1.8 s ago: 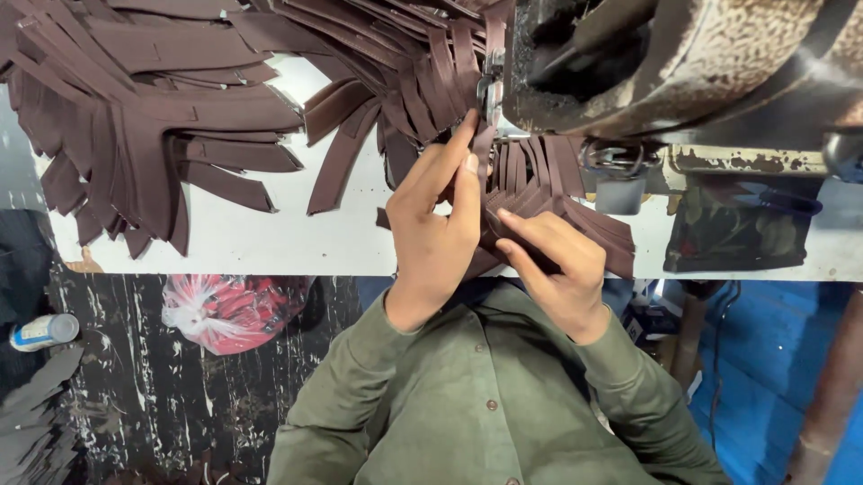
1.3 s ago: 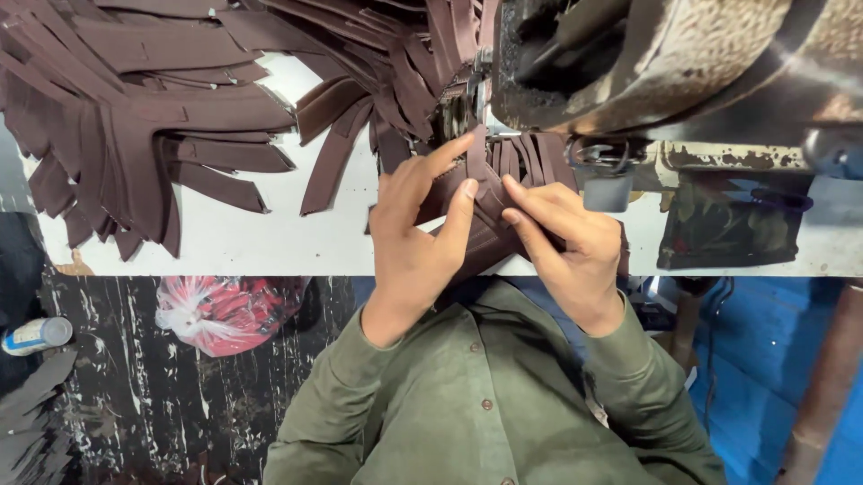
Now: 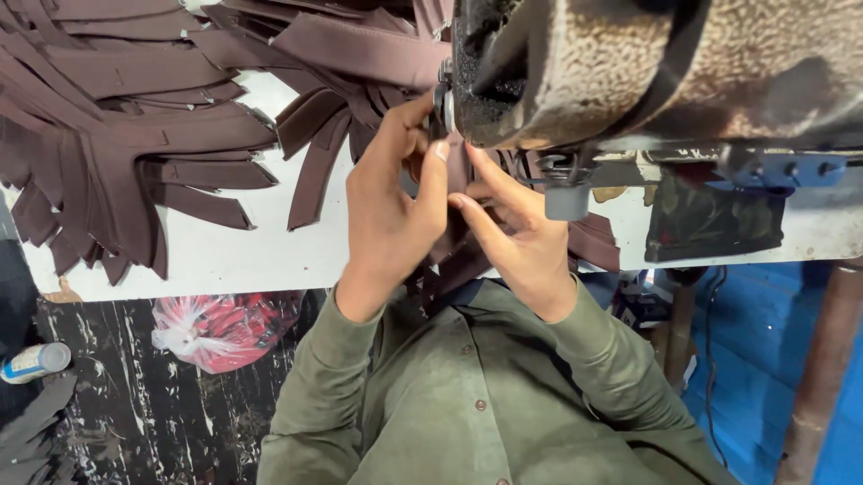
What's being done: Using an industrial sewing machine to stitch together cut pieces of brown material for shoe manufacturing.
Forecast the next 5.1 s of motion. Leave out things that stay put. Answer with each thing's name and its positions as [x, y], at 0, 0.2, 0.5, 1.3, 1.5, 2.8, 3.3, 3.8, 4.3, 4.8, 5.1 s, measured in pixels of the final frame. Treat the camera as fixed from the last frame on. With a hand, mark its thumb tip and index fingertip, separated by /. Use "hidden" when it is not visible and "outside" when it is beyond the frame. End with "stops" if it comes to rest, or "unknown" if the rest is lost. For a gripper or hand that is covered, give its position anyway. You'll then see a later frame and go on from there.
brown branched shoe upper piece: [457, 164] [453, 156] [449, 154] [374, 128] [380, 119] [421, 81] [434, 175] [450, 174] [447, 145] [437, 108] [431, 94]
left hand: [437, 143]/[426, 101] [436, 130]/[435, 83] [421, 118]/[429, 68] [414, 144]/[413, 118] [412, 144]/[409, 116] [440, 94]/[435, 80] [389, 203]/[380, 183] [433, 179]/[423, 133] [425, 168]/[417, 131] [429, 191]/[424, 151] [428, 183]/[423, 149]
right hand: [461, 206]/[473, 144] [460, 193]/[473, 136] [457, 187]/[463, 146] [476, 165]/[473, 148] [501, 158]/[483, 133] [480, 157]/[479, 144] [465, 209]/[469, 168] [467, 219]/[473, 164] [499, 181]/[480, 172] [456, 173]/[446, 166] [454, 164]/[447, 160]

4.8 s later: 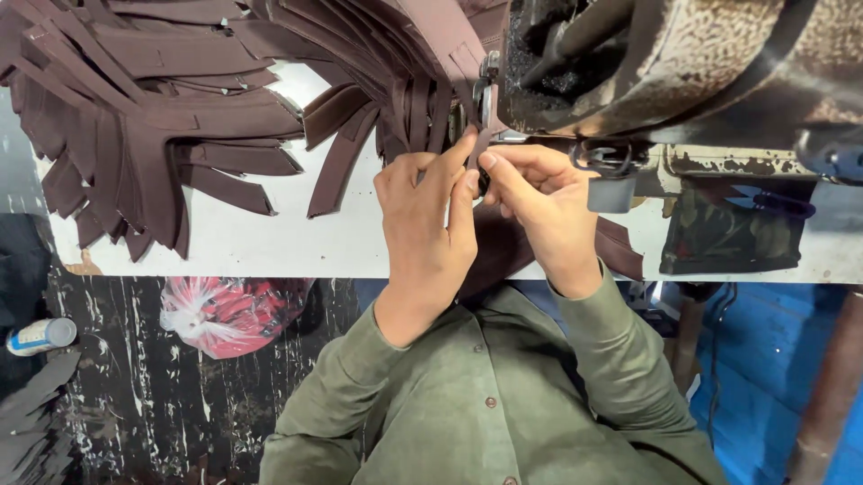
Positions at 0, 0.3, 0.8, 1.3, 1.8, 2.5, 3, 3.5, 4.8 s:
brown branched shoe upper piece: [481, 94] [476, 80] [468, 46] hidden hidden hidden hidden hidden hidden
brown branched shoe upper piece: hidden hidden hidden [532, 209] [536, 218] [485, 256] [491, 212] [492, 191] [495, 148]
left hand: [467, 179]/[466, 138] [466, 171]/[465, 135] [481, 211]/[476, 180] [508, 202]/[501, 167] [492, 226]/[484, 198] [477, 201]/[470, 139] [479, 143]/[467, 79] [478, 184]/[461, 132] [483, 155]/[466, 98]
right hand: [493, 164]/[482, 156] [491, 154]/[483, 149] [489, 150]/[483, 148] [555, 204]/[573, 176] [580, 244]/[590, 205] [483, 284]/[502, 256] [508, 227]/[510, 192] [517, 214]/[516, 177] [505, 205]/[516, 147]

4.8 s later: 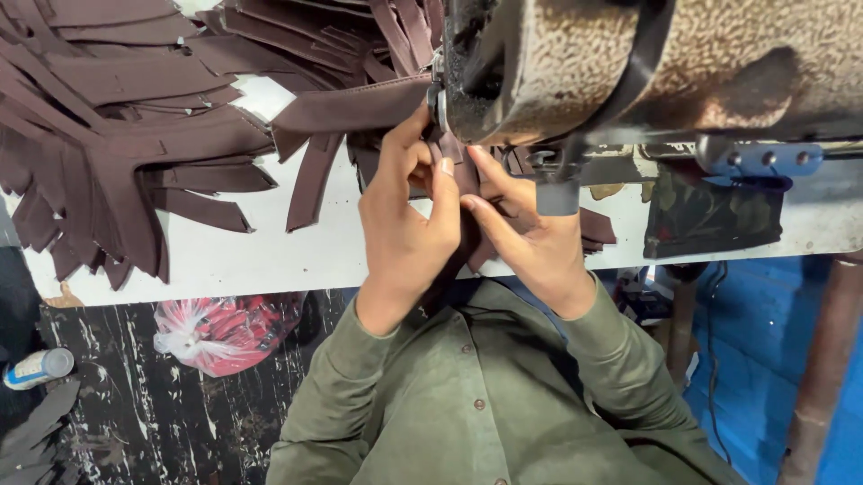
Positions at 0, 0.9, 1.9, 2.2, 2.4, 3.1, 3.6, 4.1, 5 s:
brown branched shoe upper piece: [453, 154] [444, 152] [390, 112] [390, 108] [393, 107] [403, 92] [362, 169] [341, 167] [341, 167]
purple thread snips: [742, 182] [742, 182] [742, 182] [742, 182] [742, 182] [742, 182] [742, 182] [771, 192] [453, 269]
left hand: [444, 160]/[420, 106] [417, 107]/[427, 55] [440, 151]/[418, 103] [455, 175]/[417, 116] [435, 177]/[407, 129] [388, 124]/[424, 54] [345, 197]/[368, 177] [403, 270]/[426, 245] [445, 287]/[468, 266]
right hand: [473, 207]/[478, 149] [449, 174]/[451, 166] [498, 156]/[502, 142] [524, 145]/[509, 116] [507, 163]/[522, 128] [810, 220]/[827, 203] [801, 179]/[812, 165] [757, 200]/[753, 196] [519, 96]/[510, 97]

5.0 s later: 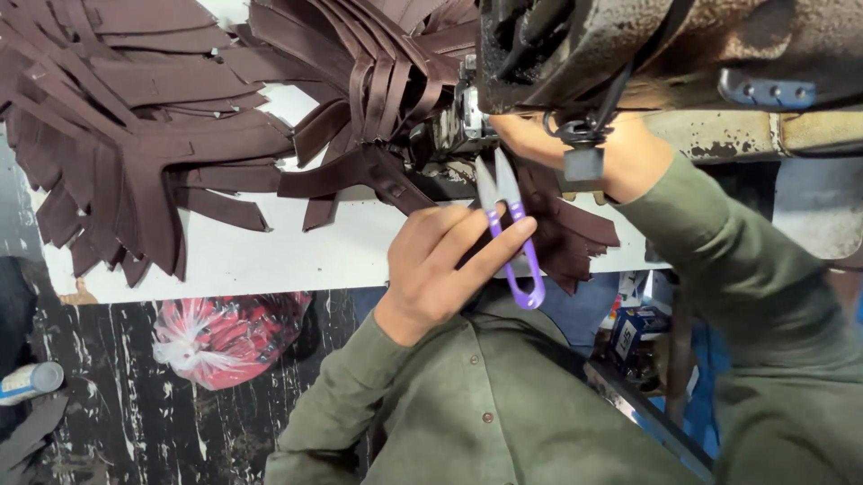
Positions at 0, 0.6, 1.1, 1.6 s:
purple thread snips: [512, 226] [543, 178] [520, 176] [484, 222]
left hand: [498, 251]/[528, 221] [535, 191]/[547, 150] [525, 177]/[526, 139] [503, 227]/[491, 190]
right hand: [560, 86]/[549, 90] [611, 129]/[592, 130] [535, 142]/[559, 145] [596, 140]/[615, 124]

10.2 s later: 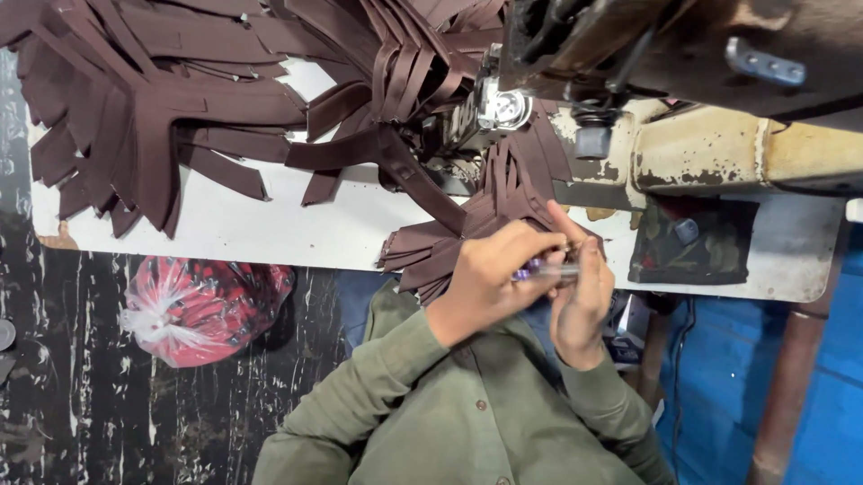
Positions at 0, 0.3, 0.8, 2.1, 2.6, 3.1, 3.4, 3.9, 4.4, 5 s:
purple thread snips: [539, 271] [510, 238] [461, 224] hidden [318, 182] [459, 253] [469, 276] [522, 315] [407, 229] [532, 238]
small metal bobbin: [572, 259] [549, 240] [493, 218] [504, 217] [519, 212] hidden hidden hidden hidden hidden
left hand: [556, 265]/[560, 241] [539, 249]/[539, 224] [500, 226]/[488, 217] [478, 217]/[486, 205] [352, 176]/[364, 178] [478, 247]/[484, 242] [498, 270]/[507, 260] [513, 320]/[538, 298] [419, 219]/[423, 191] [556, 254]/[549, 255]
right hand: [601, 241]/[560, 213] [574, 235]/[544, 225] [573, 233]/[543, 240] [508, 230]/[515, 204] [521, 219]/[527, 202] [523, 104]/[521, 117] [523, 97]/[520, 102] [564, 149]/[547, 146] [457, 245]/[442, 239] [448, 343]/[430, 335]

